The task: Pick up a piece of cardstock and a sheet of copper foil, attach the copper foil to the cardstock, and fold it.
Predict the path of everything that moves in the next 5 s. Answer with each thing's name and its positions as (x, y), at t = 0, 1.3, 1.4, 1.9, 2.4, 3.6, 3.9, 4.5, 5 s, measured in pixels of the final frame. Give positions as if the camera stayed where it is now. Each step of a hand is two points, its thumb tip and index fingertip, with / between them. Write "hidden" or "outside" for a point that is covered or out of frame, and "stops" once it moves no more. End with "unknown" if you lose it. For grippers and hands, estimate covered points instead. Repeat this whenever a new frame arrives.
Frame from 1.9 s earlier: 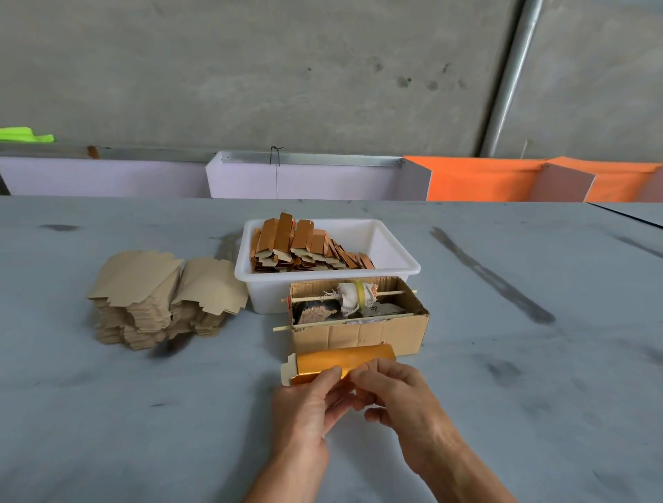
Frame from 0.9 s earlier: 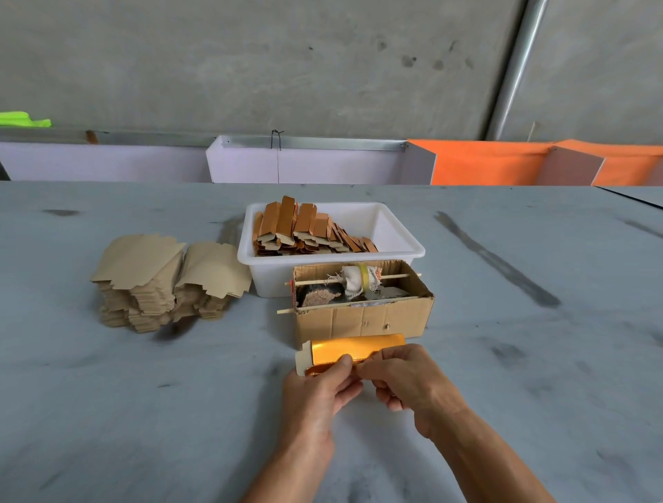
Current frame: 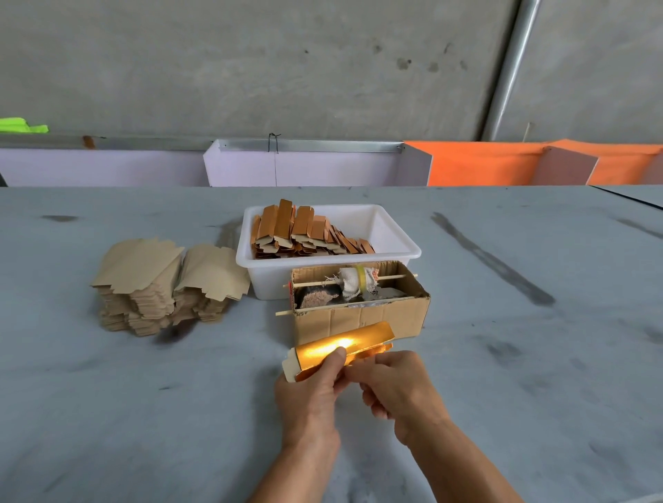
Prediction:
copper foil cardstock box blank: (340, 348) (349, 342) (349, 342) (353, 348) (352, 353) (357, 349) (353, 344) (350, 327) (321, 252)
left hand: (344, 351)/(328, 351) (350, 345)/(338, 341) (350, 344)/(337, 342) (351, 348)/(347, 358) (352, 353)/(340, 356) (349, 362)/(337, 360) (346, 362)/(331, 358) (342, 347)/(330, 350) (305, 265)/(302, 265)
right hand: (347, 375)/(355, 385) (342, 370)/(344, 373) (342, 369)/(345, 372) (342, 374)/(343, 378) (354, 374)/(350, 365) (351, 360)/(361, 351) (347, 359)/(360, 348) (343, 348)/(356, 346) (318, 275)/(330, 274)

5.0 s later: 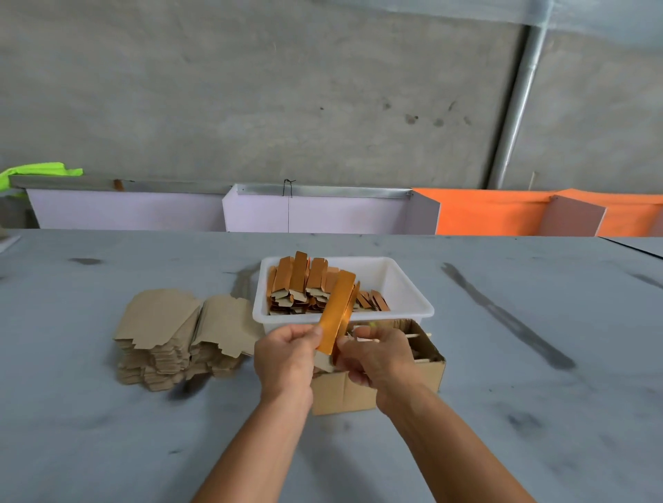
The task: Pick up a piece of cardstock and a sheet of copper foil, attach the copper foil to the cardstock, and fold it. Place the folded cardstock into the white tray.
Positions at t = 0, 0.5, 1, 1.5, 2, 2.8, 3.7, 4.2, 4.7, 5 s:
copper foil cardstock box blank: (337, 311) (321, 276) (313, 268) (311, 273) stops
copper foil cardstock box blank: hidden hidden hidden (226, 315) (222, 319) (224, 320) (338, 384) (358, 436) (356, 466) (354, 462)
left hand: (322, 326)/(319, 327) (314, 294)/(310, 284) (298, 284)/(305, 270) (272, 301)/(286, 278) (215, 367)/(212, 342) (206, 360)/(195, 341) (294, 359)/(294, 351) (324, 451)/(323, 466) (326, 487)/(337, 470) (343, 482)/(339, 474)
right hand: (335, 337)/(346, 336) (327, 299)/(322, 291) (323, 280)/(317, 280) (297, 283)/(292, 285) (232, 338)/(230, 335) (258, 362)/(244, 346) (367, 369)/(378, 335) (385, 452)/(393, 456) (375, 480)/(370, 473) (378, 470)/(378, 471)

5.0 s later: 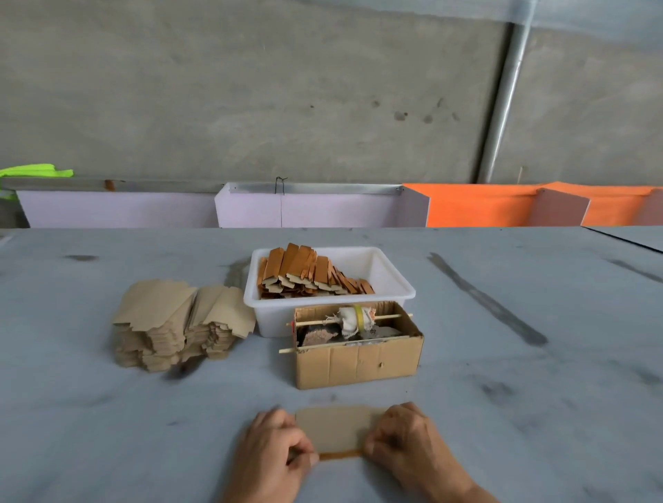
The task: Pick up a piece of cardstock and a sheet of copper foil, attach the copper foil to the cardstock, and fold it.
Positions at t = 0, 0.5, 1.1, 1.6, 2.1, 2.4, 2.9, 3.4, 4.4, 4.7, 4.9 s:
copper foil cardstock box blank: (338, 430) (337, 434) (337, 432) (340, 434) (336, 442) (339, 443) (337, 445) (335, 447) (333, 452) (330, 452) (333, 446)
left hand: (327, 447)/(324, 441) (317, 445)/(298, 459) (320, 460)/(320, 478) (303, 416)/(313, 408) (315, 410)/(305, 406) (321, 414)/(307, 406) (313, 414)/(319, 416) (320, 411)/(330, 412) (285, 456)/(315, 449) (324, 469)/(322, 422) (330, 459)/(320, 404)
right hand: (360, 436)/(360, 437) (370, 433)/(374, 443) (366, 459)/(363, 473) (381, 472)/(363, 473) (366, 431)/(358, 414) (346, 412)/(344, 392) (353, 405)/(345, 404) (366, 428)/(362, 432) (387, 440)/(358, 442) (357, 482)/(352, 448) (366, 463)/(359, 462)

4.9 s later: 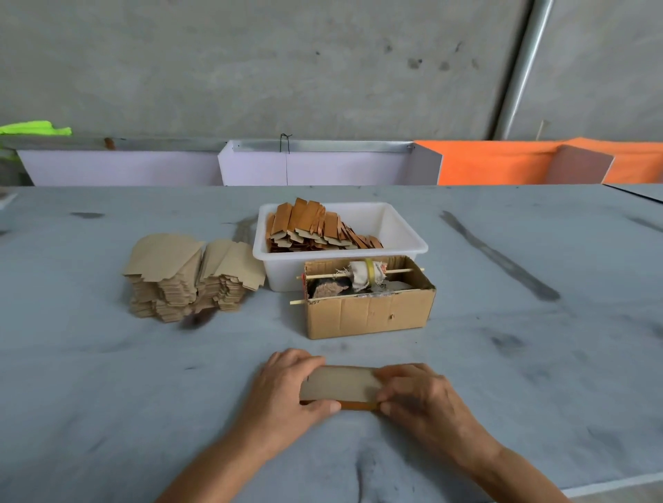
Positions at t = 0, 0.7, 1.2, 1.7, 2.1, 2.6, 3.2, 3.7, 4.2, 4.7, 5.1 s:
copper foil cardstock box blank: (345, 387) (345, 348) (349, 344) (353, 345) (350, 344) (349, 345) (351, 347) (353, 338) (361, 351) (365, 365) (358, 365)
left hand: (343, 398)/(332, 350) (327, 362)/(326, 360) (337, 359)/(336, 356) (340, 355)/(335, 358) (334, 349)/(329, 356) (333, 351)/(315, 339) (357, 357)/(342, 352) (321, 333)/(338, 348) (342, 372)/(358, 362) (352, 372)/(351, 343) (352, 376)/(353, 360)
right hand: (378, 402)/(370, 401) (413, 342)/(411, 339) (394, 351)/(388, 357) (397, 349)/(391, 358) (386, 357)/(388, 363) (386, 355)/(404, 336) (354, 366)/(362, 357) (384, 351)/(381, 360) (376, 356)/(374, 358) (365, 366)/(368, 372) (360, 368)/(353, 370)

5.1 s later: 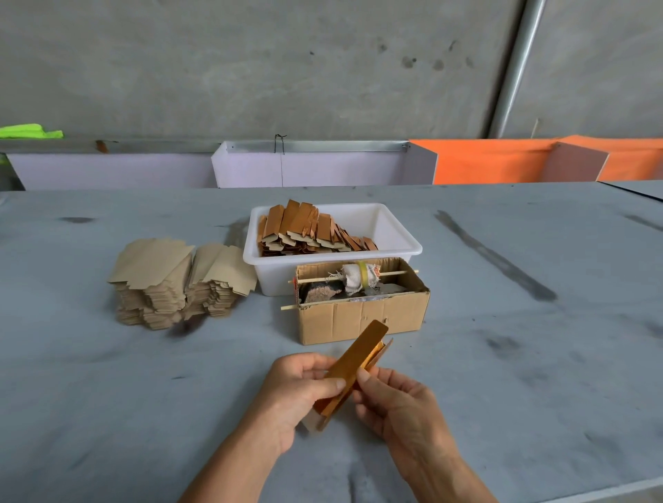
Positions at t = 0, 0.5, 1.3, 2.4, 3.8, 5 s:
copper foil cardstock box blank: (350, 372) (371, 352) (346, 334) (332, 325) (349, 319) (356, 321)
left hand: (345, 383)/(345, 367) (338, 345)/(338, 345) (346, 342)/(342, 346) (331, 328)/(329, 335) (352, 324)/(345, 322) (357, 324)/(350, 328)
right hand: (352, 376)/(345, 378) (367, 358)/(377, 368) (369, 339)/(369, 344) (369, 296)/(379, 291) (380, 292)/(381, 278) (373, 301)/(388, 289)

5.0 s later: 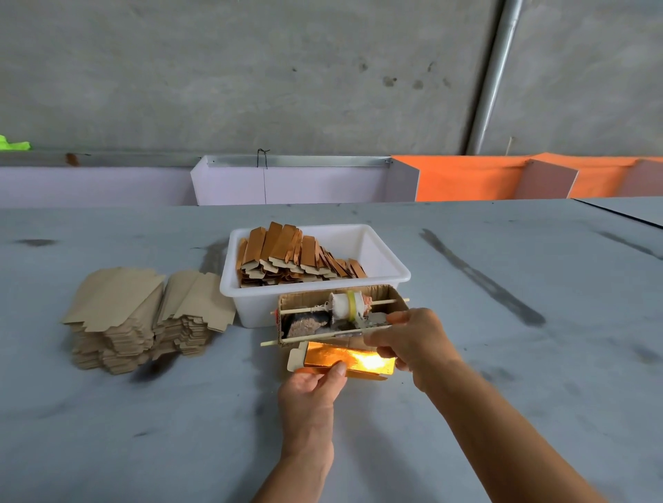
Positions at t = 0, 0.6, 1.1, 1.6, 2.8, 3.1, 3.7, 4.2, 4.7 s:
copper foil cardstock box blank: (344, 360) (341, 360) (340, 359) (336, 360) (335, 362) (333, 364) (327, 367) (327, 371) (332, 377)
left hand: (344, 362)/(338, 368) (342, 362)/(335, 367) (342, 359)/(333, 357) (340, 363)/(335, 360) (338, 365)/(337, 359) (338, 368)/(337, 365) (336, 371)/(336, 368) (339, 376)/(338, 373) (343, 375)/(334, 370)
right hand: (362, 338)/(378, 323) (359, 347)/(379, 334) (358, 347)/(382, 336) (363, 350)/(382, 342) (353, 389)/(367, 383) (345, 396)/(348, 385) (343, 393)/(338, 376) (342, 402)/(337, 384) (344, 403)/(355, 367)

